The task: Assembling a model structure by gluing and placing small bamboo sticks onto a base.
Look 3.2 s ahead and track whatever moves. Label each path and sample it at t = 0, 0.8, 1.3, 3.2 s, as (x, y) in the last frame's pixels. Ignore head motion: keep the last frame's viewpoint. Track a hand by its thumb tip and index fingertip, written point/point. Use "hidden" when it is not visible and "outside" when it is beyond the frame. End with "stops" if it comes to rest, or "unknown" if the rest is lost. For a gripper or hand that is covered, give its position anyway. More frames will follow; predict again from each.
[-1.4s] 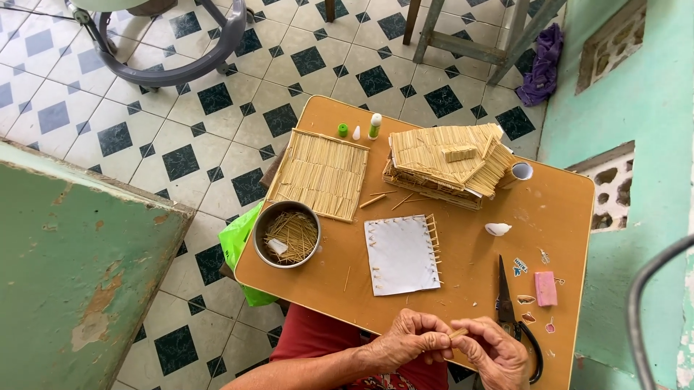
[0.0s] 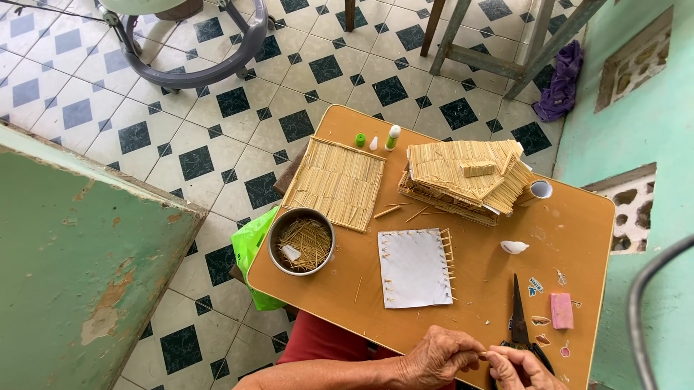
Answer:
small bamboo stick bundle: (483, 354) (523, 317) (570, 336) (554, 351)
pink sanding block: (561, 311) (554, 307) (641, 339) (569, 348)
left hand: (480, 356)/(485, 355) (511, 323)/(517, 333) (551, 337)/(556, 346) (543, 351)/(543, 350)
right hand: (491, 350)/(492, 344) (549, 314)/(575, 313) (627, 332)/(651, 352) (570, 349)/(562, 352)

